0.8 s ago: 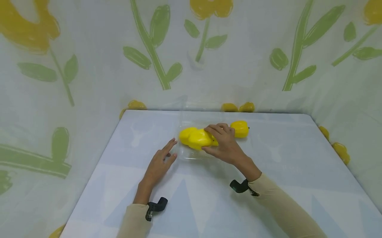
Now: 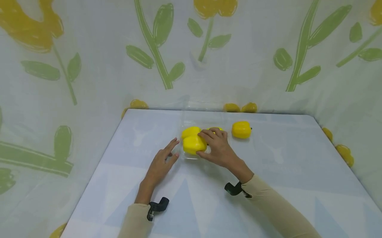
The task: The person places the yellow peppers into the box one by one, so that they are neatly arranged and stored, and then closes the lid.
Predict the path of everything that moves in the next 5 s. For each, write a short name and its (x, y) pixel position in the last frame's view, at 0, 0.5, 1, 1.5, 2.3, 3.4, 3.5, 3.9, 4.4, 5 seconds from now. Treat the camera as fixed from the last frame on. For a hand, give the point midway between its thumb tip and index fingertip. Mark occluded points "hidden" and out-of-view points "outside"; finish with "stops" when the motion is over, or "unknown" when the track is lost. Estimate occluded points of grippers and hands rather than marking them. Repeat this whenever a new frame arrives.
right hand: (196, 145) (195, 146) (194, 147) (193, 147) (213, 139) (236, 131) (237, 131) (241, 129) stops

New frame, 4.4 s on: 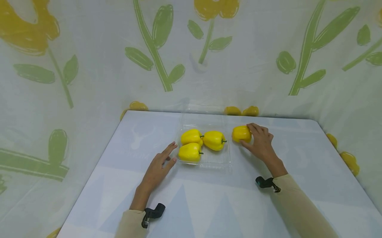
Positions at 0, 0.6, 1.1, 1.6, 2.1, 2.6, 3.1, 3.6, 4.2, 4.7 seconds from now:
yellow bell pepper: (242, 134) (242, 135) (243, 137) (245, 138) (247, 138) (246, 138) (242, 140) (238, 141) (233, 143) (228, 146)
right hand: (244, 134) (244, 134) (246, 137) (248, 138) (250, 138) (249, 139) (246, 141) (241, 143) (236, 145) (230, 147)

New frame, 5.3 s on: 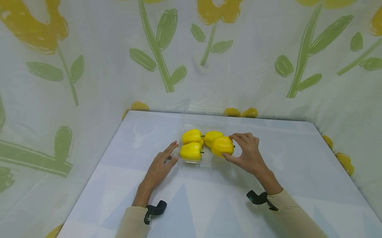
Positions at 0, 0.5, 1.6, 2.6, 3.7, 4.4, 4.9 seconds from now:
yellow bell pepper: (223, 147) (219, 148) (216, 151) stops
right hand: (225, 148) (221, 149) (218, 152) (217, 153) (218, 153) (231, 141) (233, 139)

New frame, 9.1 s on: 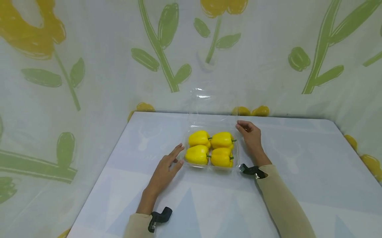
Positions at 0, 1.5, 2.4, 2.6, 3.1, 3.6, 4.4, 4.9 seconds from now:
right hand: (237, 123) (239, 132) (240, 134) (239, 135) (238, 136) (240, 141) (240, 148) (240, 150)

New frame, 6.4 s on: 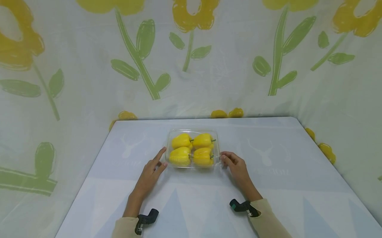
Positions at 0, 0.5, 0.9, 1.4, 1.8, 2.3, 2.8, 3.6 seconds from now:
right hand: (220, 155) (220, 158) (219, 161) (218, 166) (218, 167) (217, 166) (220, 156) (219, 158)

